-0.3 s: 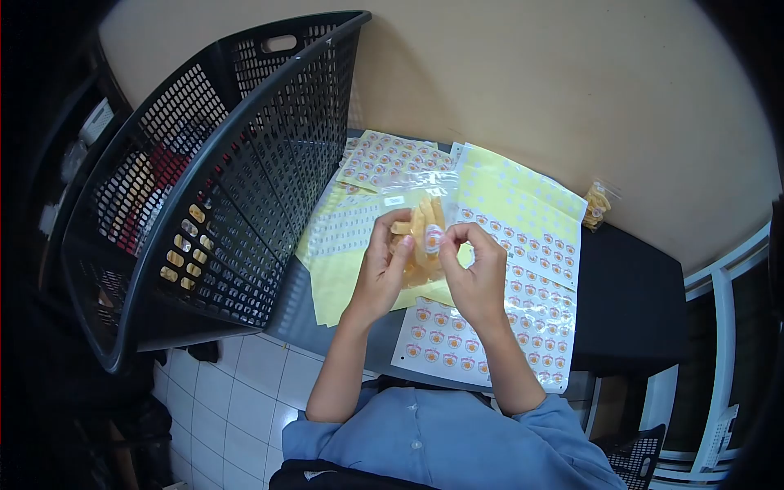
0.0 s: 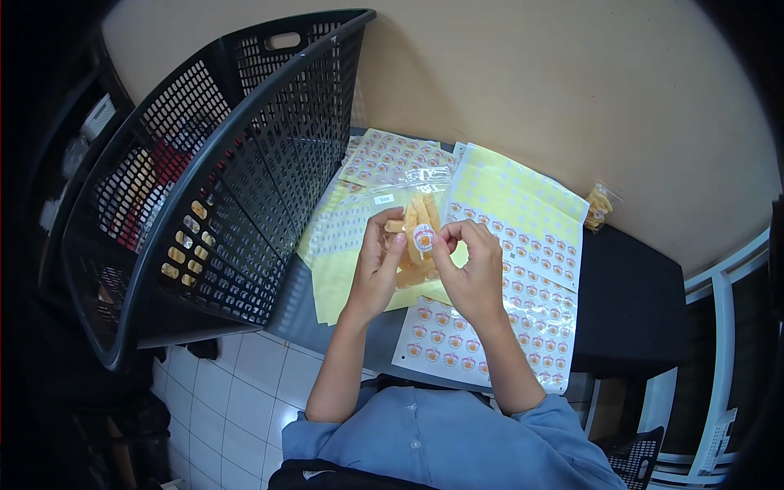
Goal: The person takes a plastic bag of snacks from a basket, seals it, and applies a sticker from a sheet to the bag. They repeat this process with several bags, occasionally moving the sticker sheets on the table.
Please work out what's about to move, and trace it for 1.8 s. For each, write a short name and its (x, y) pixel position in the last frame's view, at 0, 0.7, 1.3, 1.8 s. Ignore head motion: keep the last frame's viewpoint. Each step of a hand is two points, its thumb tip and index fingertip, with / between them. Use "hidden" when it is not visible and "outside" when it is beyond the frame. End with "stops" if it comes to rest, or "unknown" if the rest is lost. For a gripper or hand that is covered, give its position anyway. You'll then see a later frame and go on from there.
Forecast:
clear plastic bag of yellow snack sticks: (412, 227) (414, 229) (453, 241) (508, 247)
round logo sticker: (424, 239) (424, 239) (453, 252) (509, 261)
left hand: (403, 235)/(401, 214) (411, 243)/(404, 213) (448, 255)/(439, 220) (502, 246)/(499, 232)
right hand: (436, 241)/(444, 245) (433, 243)/(444, 247) (466, 250)/(495, 221) (511, 272)/(549, 234)

